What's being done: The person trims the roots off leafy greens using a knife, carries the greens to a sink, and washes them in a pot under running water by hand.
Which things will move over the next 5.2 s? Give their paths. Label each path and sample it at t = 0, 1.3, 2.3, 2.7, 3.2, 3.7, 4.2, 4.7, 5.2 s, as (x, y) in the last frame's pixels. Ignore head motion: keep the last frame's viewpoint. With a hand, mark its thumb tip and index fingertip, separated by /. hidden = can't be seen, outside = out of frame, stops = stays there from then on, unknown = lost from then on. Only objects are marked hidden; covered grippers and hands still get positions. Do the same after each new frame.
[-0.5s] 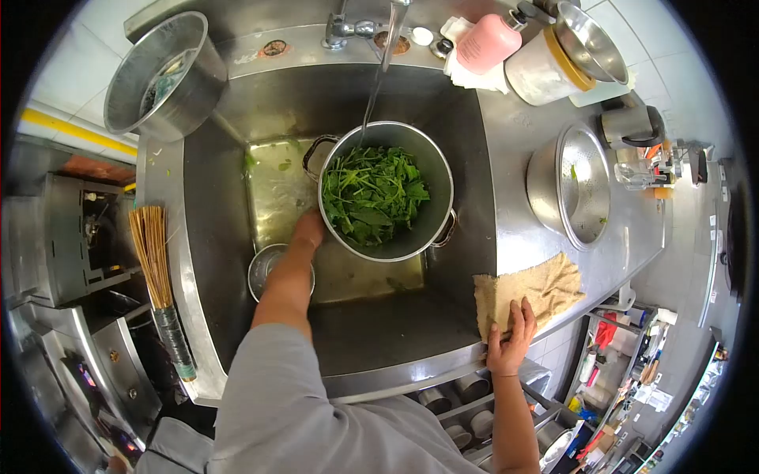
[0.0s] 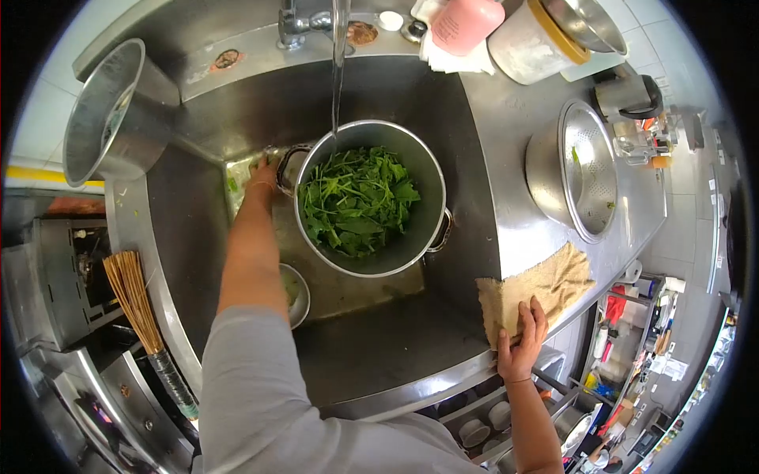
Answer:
dark green leaf scrap: hidden (321, 247) (321, 247) (321, 247) (321, 247) (321, 247) (321, 247) (410, 291) hidden
left hand: (283, 175)/(276, 156) (381, 276)/(380, 275) (253, 146)/(251, 137) (317, 157)/(308, 150) (335, 221)/(334, 210) (270, 163)/(272, 157) (286, 219)/(287, 209) (393, 289)/(395, 276) (251, 147)/(247, 146)

